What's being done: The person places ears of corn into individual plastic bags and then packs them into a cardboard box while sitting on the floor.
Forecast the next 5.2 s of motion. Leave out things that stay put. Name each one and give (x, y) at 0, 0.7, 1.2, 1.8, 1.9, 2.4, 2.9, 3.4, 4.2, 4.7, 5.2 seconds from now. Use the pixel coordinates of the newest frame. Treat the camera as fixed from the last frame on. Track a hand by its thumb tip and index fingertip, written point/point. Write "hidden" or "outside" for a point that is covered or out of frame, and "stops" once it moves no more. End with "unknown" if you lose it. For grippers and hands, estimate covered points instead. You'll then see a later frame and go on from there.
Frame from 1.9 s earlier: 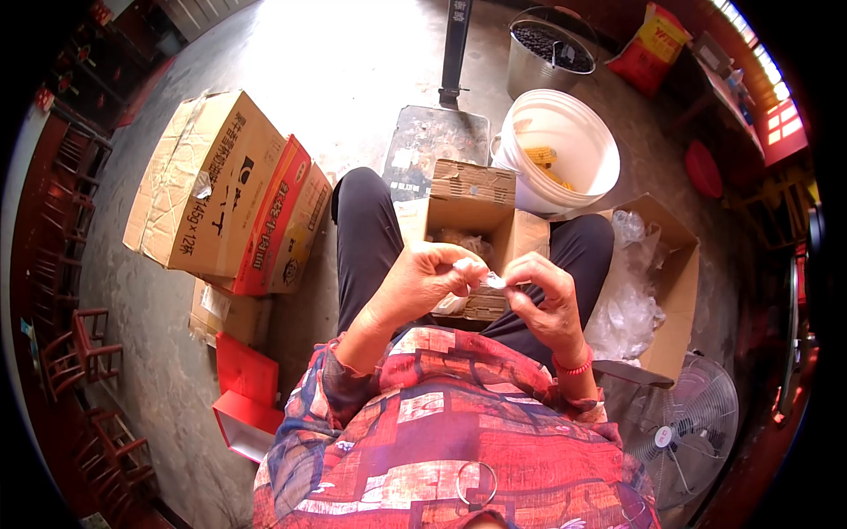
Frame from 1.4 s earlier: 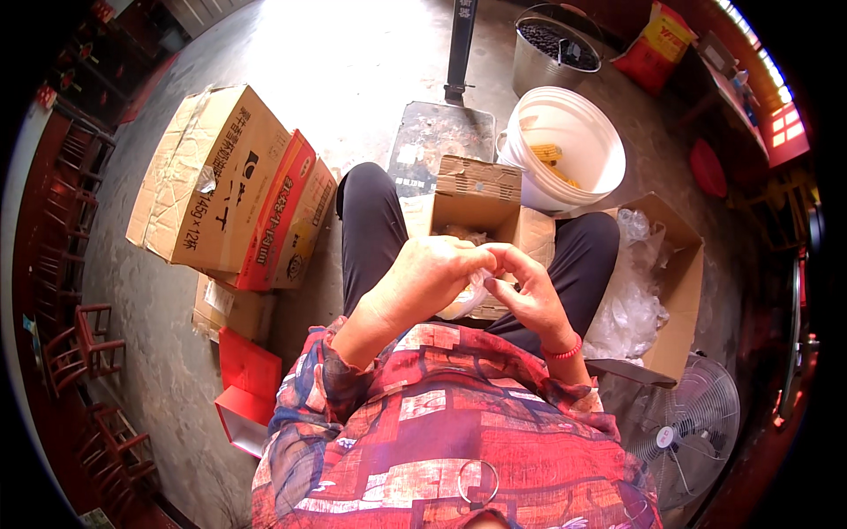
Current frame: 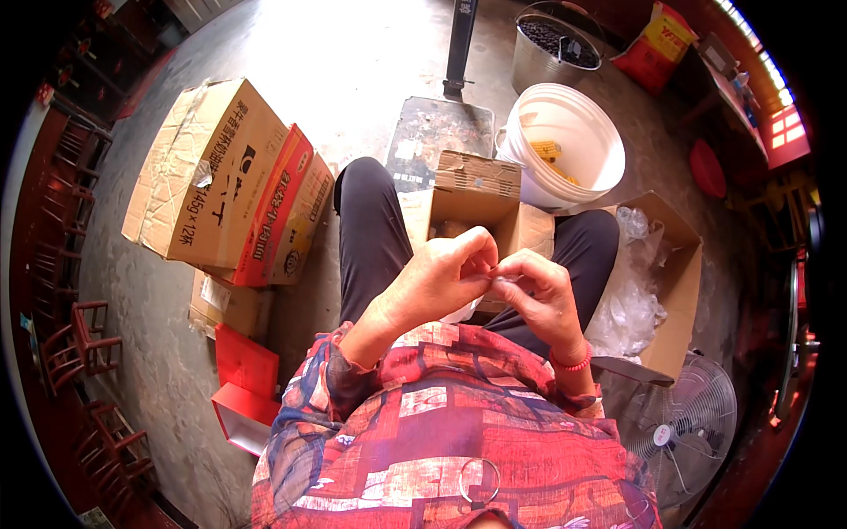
ear of corn in a clear plastic bag: (462, 304) (475, 266) (487, 249) (438, 178) (420, 156) (401, 156) (422, 151) (436, 169) (441, 163) stops
left hand: (493, 281)/(488, 264) (497, 282)/(504, 249) (504, 254)/(506, 229) (454, 145)/(463, 140) (426, 118)/(430, 124) (410, 139)/(407, 140) (439, 151)/(444, 148) (438, 171)/(434, 166) (402, 130)/(393, 122) (406, 131)/(405, 120) (427, 138)/(437, 133)
right hand: (496, 287)/(495, 276) (522, 263)/(519, 248) (537, 235)/(539, 228) (568, 240)/(567, 225) (581, 242)/(583, 227) (586, 252)/(586, 242) stops

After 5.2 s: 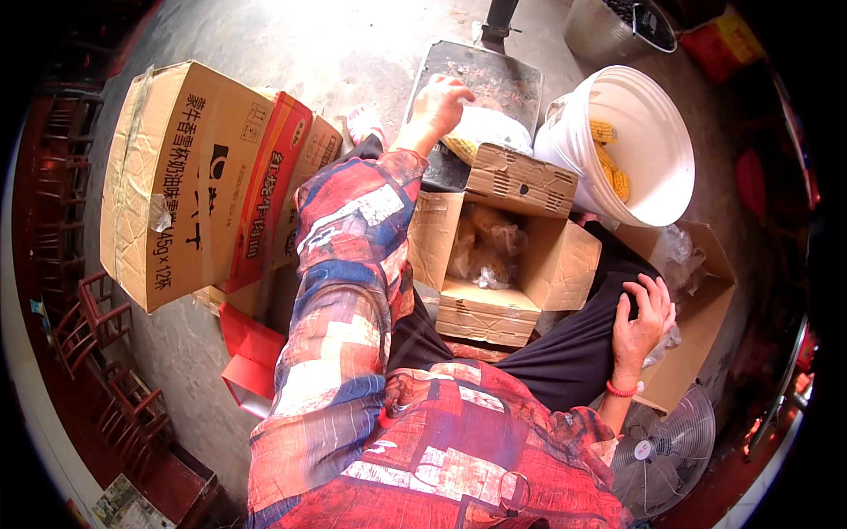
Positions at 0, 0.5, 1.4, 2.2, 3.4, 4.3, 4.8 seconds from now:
ear of corn in a clear plastic bag: (476, 135) (478, 135) (440, 81) (505, 235) stops
left hand: (459, 105)/(473, 99) (485, 155)/(507, 142) (455, 102)/(433, 83) (484, 252)/(521, 220) (521, 213)/(519, 194) (459, 148)/(458, 140) (448, 147)/(449, 139)

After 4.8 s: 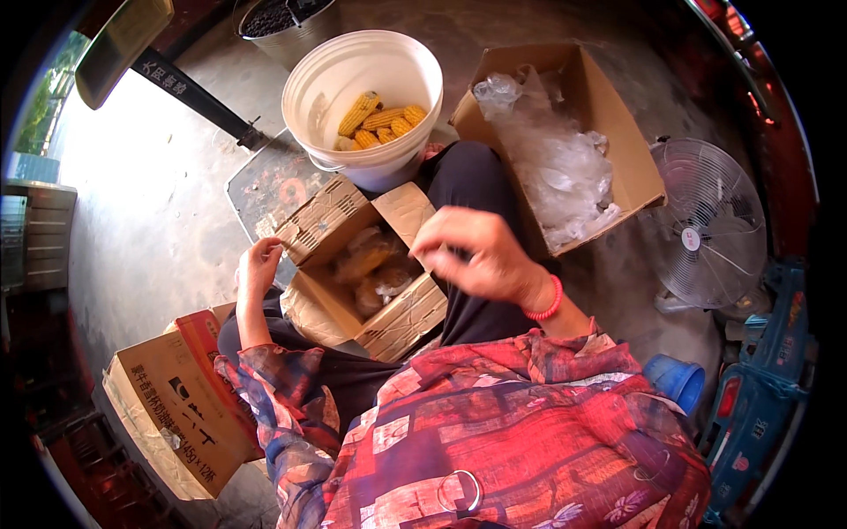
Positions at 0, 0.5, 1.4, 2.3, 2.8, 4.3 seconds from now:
empty clear plastic bag: hidden hidden (569, 174) (582, 149) (584, 155) (329, 205)
left hand: (278, 249)/(277, 242) (282, 253)/(281, 243) (284, 251)/(281, 242) (278, 243)/(278, 238) (279, 245)/(279, 240) (301, 242)/(297, 200)
right hand: (435, 255)/(425, 252) (535, 205)/(532, 204) (571, 189)/(571, 182) (590, 154)/(594, 154) (592, 154)/(590, 153) (341, 180)/(328, 170)

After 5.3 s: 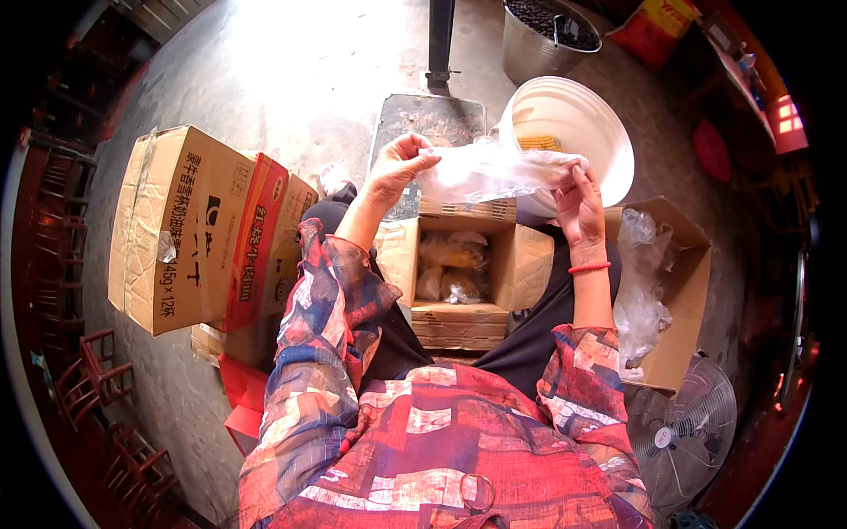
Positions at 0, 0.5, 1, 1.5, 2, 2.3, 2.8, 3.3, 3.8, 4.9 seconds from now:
empty clear plastic bag: (492, 172) (487, 163) (476, 162) (493, 174) (508, 176) (479, 174) (468, 177) (448, 180) (456, 186) (445, 207)
left hand: (437, 155)/(432, 151) (424, 141)/(437, 142) (408, 124)/(417, 127) (426, 151)/(411, 124) (454, 168)/(451, 166) (426, 137)/(427, 142) (413, 132)/(424, 134) (387, 123)/(387, 126) (428, 149)/(428, 148) (426, 145)/(446, 144)
right hand: (576, 169)/(573, 164) (508, 214)/(503, 171) (537, 175)/(523, 180) (560, 166)/(552, 172) (552, 168)/(538, 159) (534, 182)/(525, 185) (480, 244)/(472, 195) (498, 208)/(492, 210) (492, 220)/(481, 199) (493, 204)/(501, 168)

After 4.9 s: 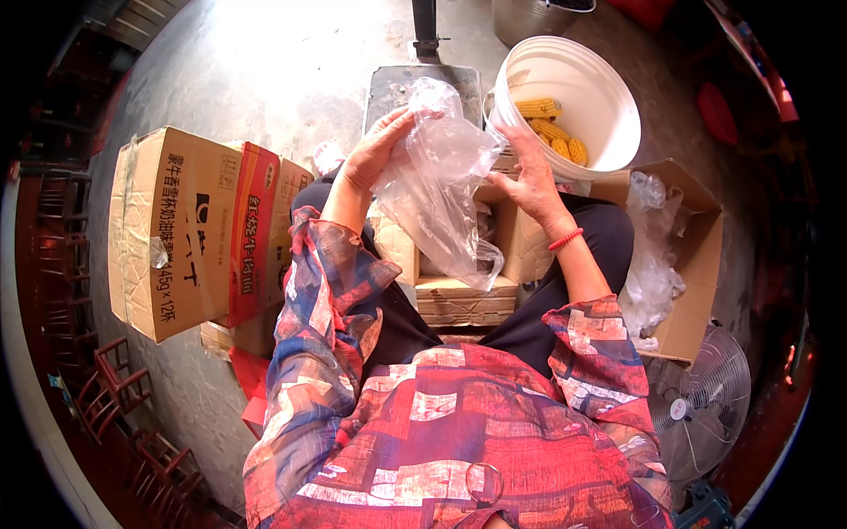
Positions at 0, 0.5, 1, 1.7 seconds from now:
empty clear plastic bag: (441, 179) (438, 172) (450, 144) (472, 135)
left hand: (414, 115)/(436, 113) (413, 112)/(432, 105) (387, 106)/(381, 98) (484, 183)/(483, 171)
right hand: (492, 172)/(498, 134) (484, 184)/(493, 138) (555, 134)/(547, 130) (561, 129)/(553, 123)

